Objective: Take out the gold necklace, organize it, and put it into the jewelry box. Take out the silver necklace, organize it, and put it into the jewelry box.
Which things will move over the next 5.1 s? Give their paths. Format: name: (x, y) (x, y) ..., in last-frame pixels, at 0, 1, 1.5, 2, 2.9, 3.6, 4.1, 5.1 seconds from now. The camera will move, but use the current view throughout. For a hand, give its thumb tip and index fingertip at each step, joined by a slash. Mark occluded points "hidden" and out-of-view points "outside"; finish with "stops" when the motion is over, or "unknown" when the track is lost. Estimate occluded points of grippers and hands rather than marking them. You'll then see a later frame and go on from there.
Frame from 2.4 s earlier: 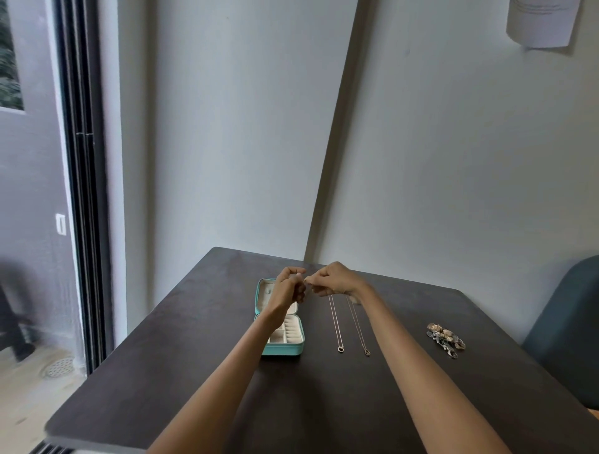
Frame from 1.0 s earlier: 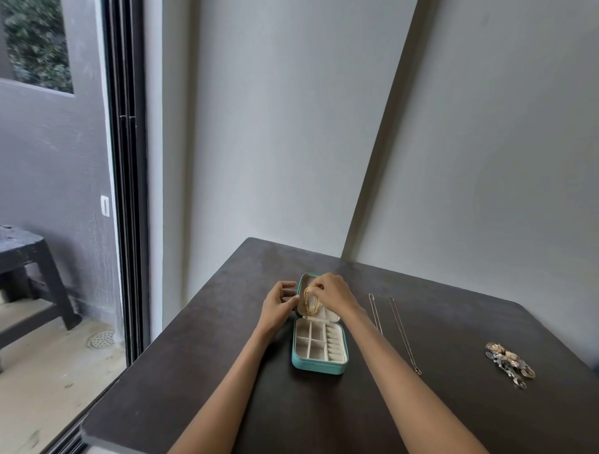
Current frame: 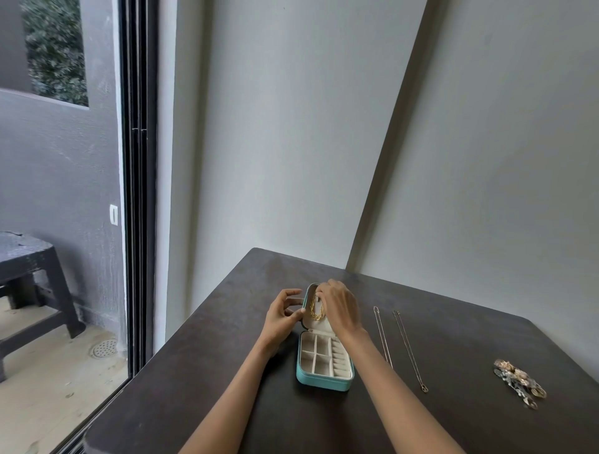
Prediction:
left hand: (305, 310)/(301, 294) (305, 310)/(300, 291) (305, 311)/(300, 294) (303, 311)/(299, 294) (301, 313)/(300, 301) (302, 298)/(305, 290) (372, 300)/(380, 297) (403, 302)/(406, 298)
right hand: (322, 310)/(321, 307) (330, 339)/(316, 326) (333, 342)/(315, 325) (338, 341)/(322, 327) (339, 335)/(325, 326) (341, 329)/(324, 323) (392, 318)/(383, 317) (409, 301)/(406, 313)

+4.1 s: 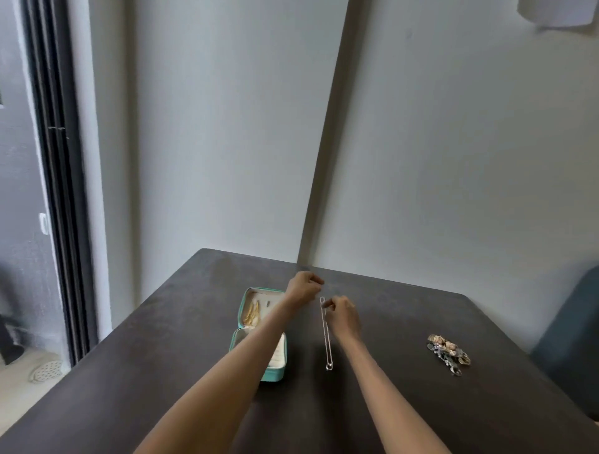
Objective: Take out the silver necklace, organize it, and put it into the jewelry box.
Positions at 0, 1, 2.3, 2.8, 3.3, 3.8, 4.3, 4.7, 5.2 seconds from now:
thin silver necklace with small pendant: (350, 338) (351, 338) (348, 333) (374, 292) (340, 292) (348, 311) (356, 317) (338, 305) (327, 301)
left hand: (312, 290)/(320, 286) (346, 289)/(350, 286) (338, 261)/(349, 262) (363, 266)/(366, 285) (334, 259)/(346, 264) (342, 296)/(355, 304) (344, 283)/(367, 306) (315, 273)/(348, 286) (301, 276)/(334, 283)
right hand: (332, 305)/(324, 305) (350, 288)/(348, 300) (341, 287)/(339, 301) (375, 265)/(372, 276) (339, 291)/(338, 302) (349, 290)/(352, 301) (364, 296)/(362, 309) (356, 303)/(353, 303) (340, 297)/(338, 300)

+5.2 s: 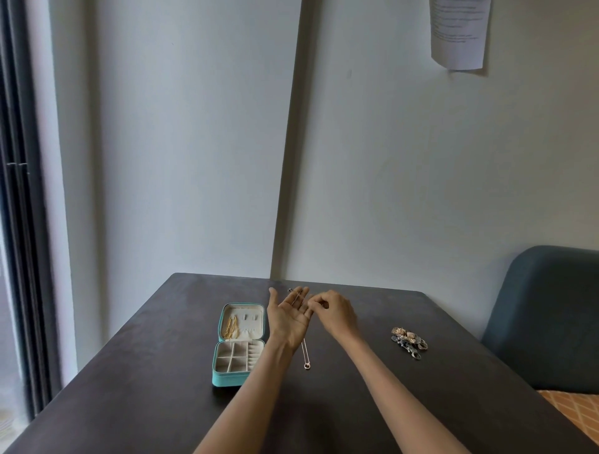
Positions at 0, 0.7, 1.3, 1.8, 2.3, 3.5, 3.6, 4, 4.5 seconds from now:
thin silver necklace with small pendant: (299, 305) (280, 295) (263, 296) (252, 313) (248, 326) (249, 322) stops
left hand: (275, 286)/(305, 289) (269, 291)/(276, 291) (266, 290)/(263, 283) (245, 298)/(243, 295) (224, 316)/(213, 312) (226, 316)/(221, 304) stops
right hand: (311, 301)/(310, 305) (281, 285)/(278, 291) (267, 289)/(265, 290) (257, 299)/(255, 302) (245, 315)/(246, 319) (251, 321)/(247, 314) (251, 321)/(247, 313) (263, 324)/(251, 317) (252, 309)/(248, 307)

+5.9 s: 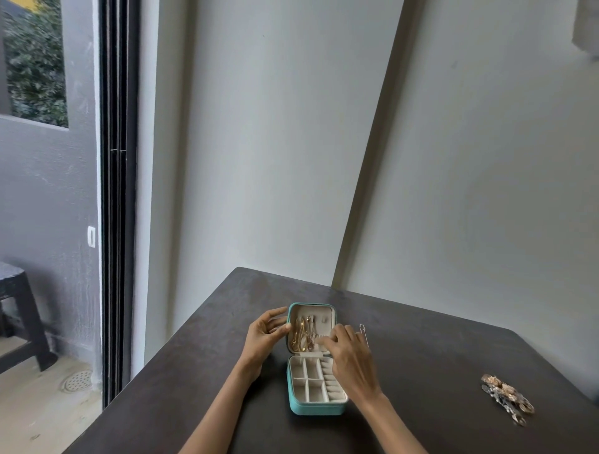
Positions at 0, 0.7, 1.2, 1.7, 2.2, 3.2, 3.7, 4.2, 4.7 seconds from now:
rose-gold necklace with ring pendant: (364, 335) (364, 335) (364, 335) (371, 366) (376, 364) (386, 353) (400, 389) (396, 382) (404, 363)
left hand: (290, 328)/(289, 312) (293, 324)/(288, 316) (305, 299)/(308, 295) (352, 300)/(358, 297) (359, 308)/(365, 303) (383, 316)/(383, 315) (388, 300)/(397, 309) (398, 294)/(392, 312) (397, 298)/(402, 312)
right hand: (337, 359)/(318, 347) (333, 369)/(317, 358) (370, 330)/(362, 327) (366, 323)/(374, 327) (374, 324)/(374, 333) (417, 306)/(409, 306) (415, 319)/(416, 328) (407, 310)/(402, 316) (399, 307)/(402, 328)

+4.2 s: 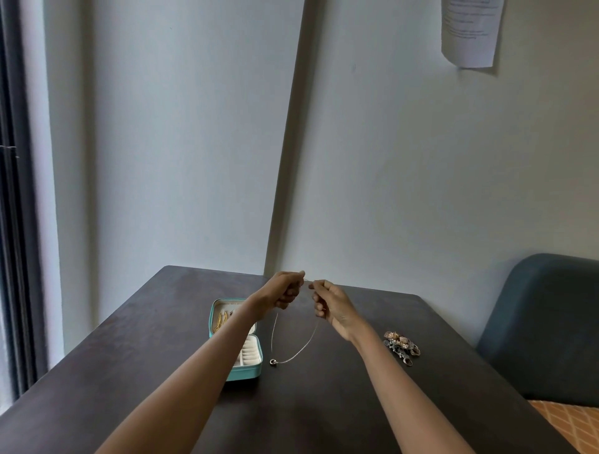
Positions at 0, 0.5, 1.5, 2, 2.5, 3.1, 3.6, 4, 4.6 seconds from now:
rose-gold necklace with ring pendant: (292, 342) (300, 336) (303, 322) (313, 330) (281, 303) (250, 292) (204, 283) (198, 285) (189, 300)
left hand: (304, 270)/(296, 286) (304, 274)/(309, 286) (306, 293)/(311, 303) (320, 296)/(322, 318) (272, 283)/(305, 291) (264, 285)/(290, 290) (257, 288)/(261, 293) (256, 293)/(259, 287) (251, 300)/(248, 291)
right hand: (312, 284)/(308, 289) (302, 281)/(305, 298) (302, 310)/(306, 317) (323, 304)/(327, 307) (318, 303)/(315, 304) (296, 293)/(294, 298) (268, 282)/(263, 286) (258, 285)/(256, 289) (252, 297)/(253, 299)

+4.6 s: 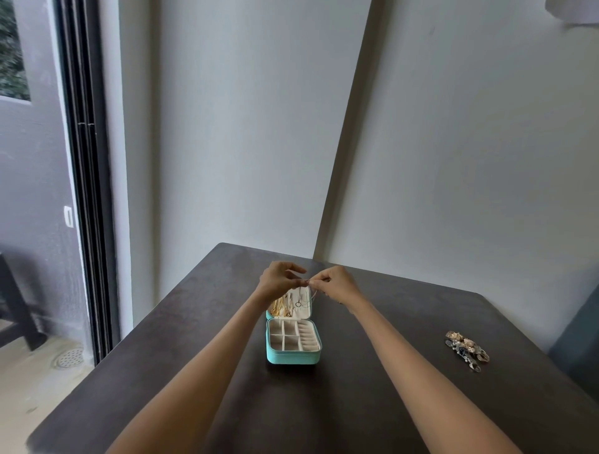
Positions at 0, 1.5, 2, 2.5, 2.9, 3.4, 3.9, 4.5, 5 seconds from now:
rose-gold necklace with ring pendant: (304, 296) (303, 310) (304, 306) (307, 302) (306, 304) stops
left hand: (309, 286)/(305, 276) (276, 293)/(263, 285) (280, 292)/(274, 282) (285, 288)/(274, 272) (281, 292)/(270, 272) (280, 291)/(272, 272) (281, 290)/(272, 273) (281, 288)/(272, 275) (278, 290)/(273, 283)
right hand: (310, 282)/(310, 285) (300, 294)/(300, 297) (301, 291)/(301, 291) (308, 297)/(308, 286) (309, 295)/(306, 290) (317, 321)/(304, 310) (320, 323)/(306, 313) (315, 329)/(307, 322) (322, 311)/(320, 299)

